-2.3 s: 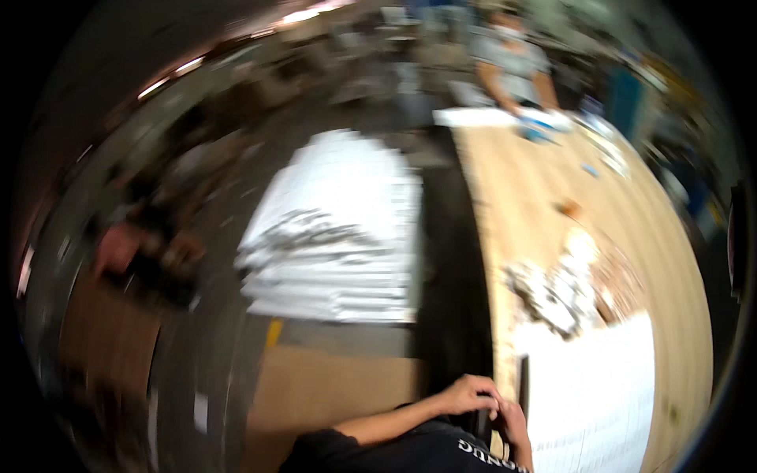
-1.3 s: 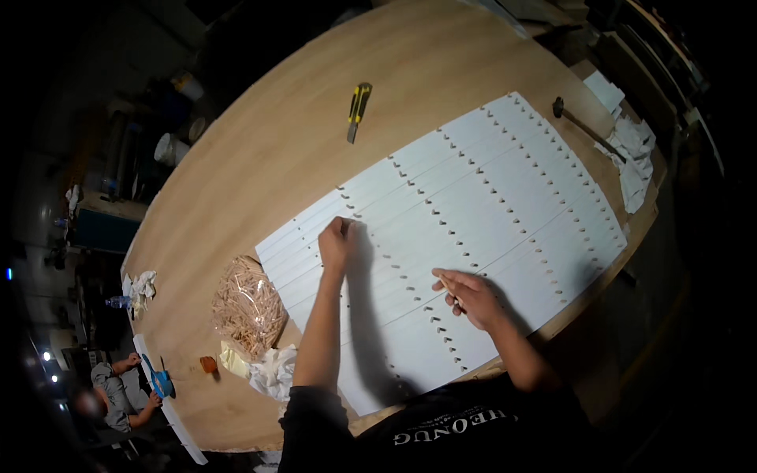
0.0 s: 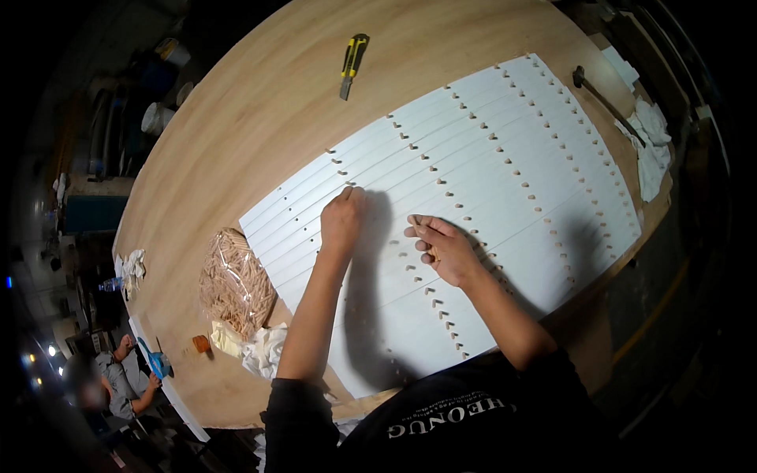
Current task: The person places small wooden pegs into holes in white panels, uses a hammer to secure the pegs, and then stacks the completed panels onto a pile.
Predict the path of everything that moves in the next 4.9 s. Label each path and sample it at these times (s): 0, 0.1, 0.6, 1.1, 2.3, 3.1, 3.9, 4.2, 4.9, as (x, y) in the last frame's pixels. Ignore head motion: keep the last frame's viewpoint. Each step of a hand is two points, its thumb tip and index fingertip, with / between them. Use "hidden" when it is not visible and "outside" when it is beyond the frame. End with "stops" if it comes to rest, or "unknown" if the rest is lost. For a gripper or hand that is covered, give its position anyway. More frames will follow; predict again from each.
handful of wooden pegs: (420, 234) (416, 235) (430, 236) (427, 253) (431, 274) (392, 297) (388, 295) (393, 288) (392, 295)
left hand: (364, 202)/(361, 201) (373, 202)/(365, 205) (369, 198)/(364, 193) (360, 224)/(362, 221) (385, 255)/(378, 235) (336, 281)/(334, 278) (346, 291)/(344, 286) (327, 265)/(324, 268) (362, 292)/(357, 280)
right hand: (419, 228)/(410, 221) (414, 228)/(405, 223) (430, 233)/(423, 226) (425, 249)/(417, 224) (427, 255)/(431, 245) (385, 300)/(378, 278) (380, 291)/(375, 274) (385, 291)/(378, 271) (387, 279)/(382, 277)

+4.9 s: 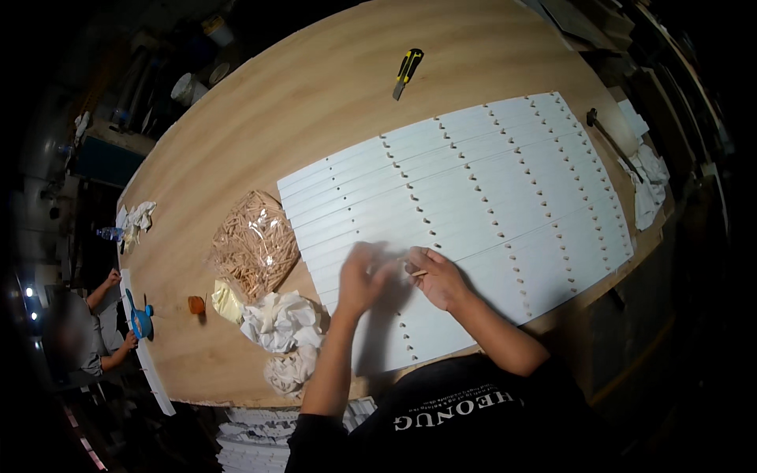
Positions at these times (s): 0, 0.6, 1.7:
left hand: (389, 263)/(387, 251) (351, 230)/(346, 234) (344, 220)/(338, 223)
right hand: (415, 255)/(409, 254) (410, 271)/(402, 253) (382, 261)/(380, 226)

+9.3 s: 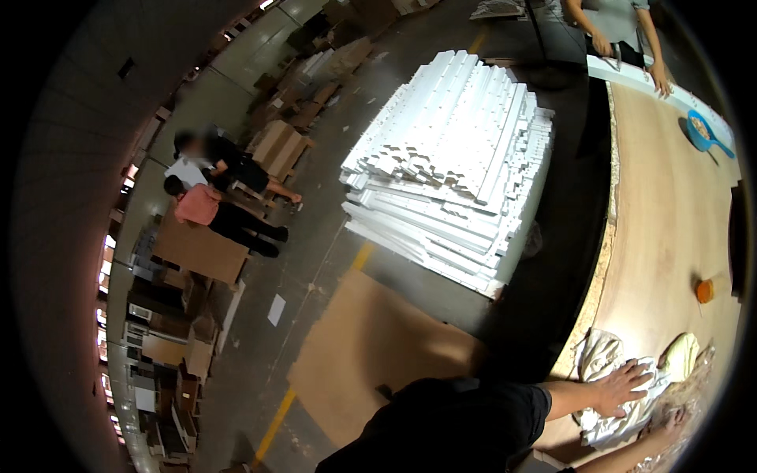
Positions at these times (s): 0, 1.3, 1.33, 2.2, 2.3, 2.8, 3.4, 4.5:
left hand: (622, 420)/(647, 392) (452, 462)/(460, 453) (449, 461)/(457, 453) outside outside outside outside outside
right hand: (681, 417)/(684, 411) (460, 458)/(466, 437) (456, 459)/(462, 436) outside outside outside outside outside

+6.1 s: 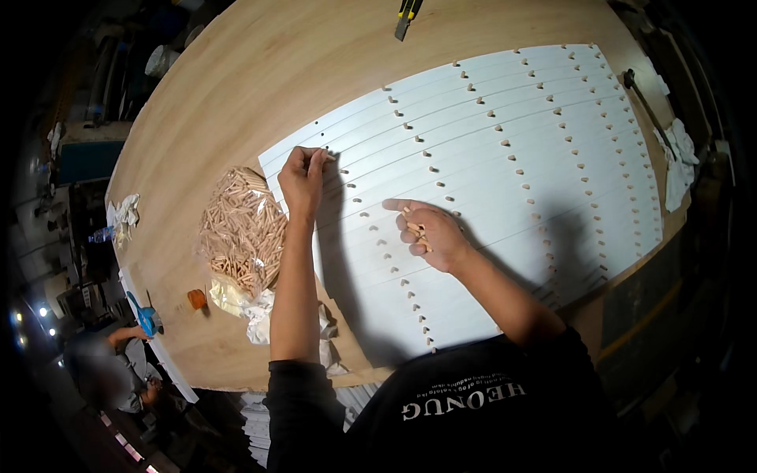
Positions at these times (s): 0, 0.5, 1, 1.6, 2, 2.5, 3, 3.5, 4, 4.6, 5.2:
handful of wooden pegs: (416, 231) (410, 228) (390, 227) (413, 245) (418, 235) (435, 245) (421, 223) (404, 237) (406, 238) (392, 234) (402, 243)
left hand: (321, 151)/(319, 157) (342, 175)/(336, 165) (350, 205)/(353, 199) (365, 214)/(368, 208) (311, 146)/(308, 151) (330, 152)/(323, 144) (303, 156)/(309, 159) (318, 128)/(308, 131) (317, 122)/(309, 125) (319, 128)/(313, 133) (328, 184)/(330, 182)
right hand: (404, 215)/(386, 206) (405, 214)/(393, 202) (390, 211)/(376, 210) (398, 208)/(381, 209) (416, 208)/(395, 202) (425, 229)/(420, 213) (419, 201)/(406, 197) (403, 222)/(389, 216) (398, 233)/(384, 225) (388, 223)/(376, 222) (391, 223)/(376, 227)

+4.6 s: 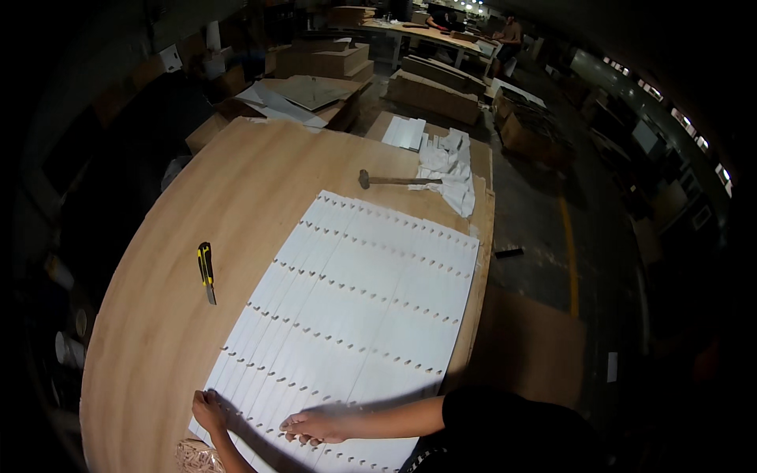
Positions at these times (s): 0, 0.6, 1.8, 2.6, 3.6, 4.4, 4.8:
hammer with wooden handle: (396, 181) (396, 181) (396, 181) (396, 181) (391, 177) (386, 391) outside
handful of wooden pegs: (296, 432) (301, 433) outside hidden hidden hidden hidden
left hand: (209, 394)/(208, 399) (234, 427)/(235, 425) outside outside (437, 367)/(441, 375) (410, 350)/(383, 346) outside
right hand: (286, 427)/(282, 431) (283, 427)/(281, 434) outside outside (402, 193)/(401, 177) (421, 345)/(405, 339) (376, 407)/(357, 403)

